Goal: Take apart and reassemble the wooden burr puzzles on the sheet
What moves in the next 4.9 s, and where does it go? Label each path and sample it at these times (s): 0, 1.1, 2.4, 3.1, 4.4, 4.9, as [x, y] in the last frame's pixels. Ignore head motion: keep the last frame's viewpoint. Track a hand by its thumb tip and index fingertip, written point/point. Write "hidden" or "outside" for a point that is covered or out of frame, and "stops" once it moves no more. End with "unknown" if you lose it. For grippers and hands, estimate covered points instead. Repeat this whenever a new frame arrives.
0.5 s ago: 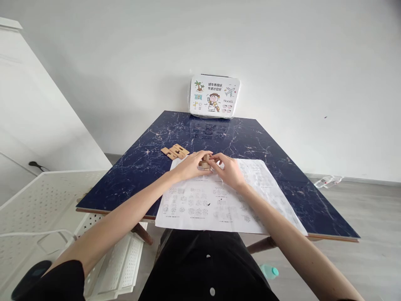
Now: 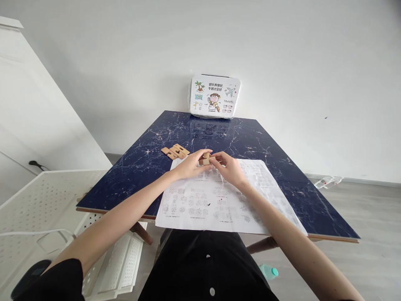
left hand: [214, 166]/[214, 152] [212, 163]/[212, 149] [207, 149]/[208, 161] [208, 154]/[208, 159] [211, 168]/[212, 158] [210, 165]/[210, 153]

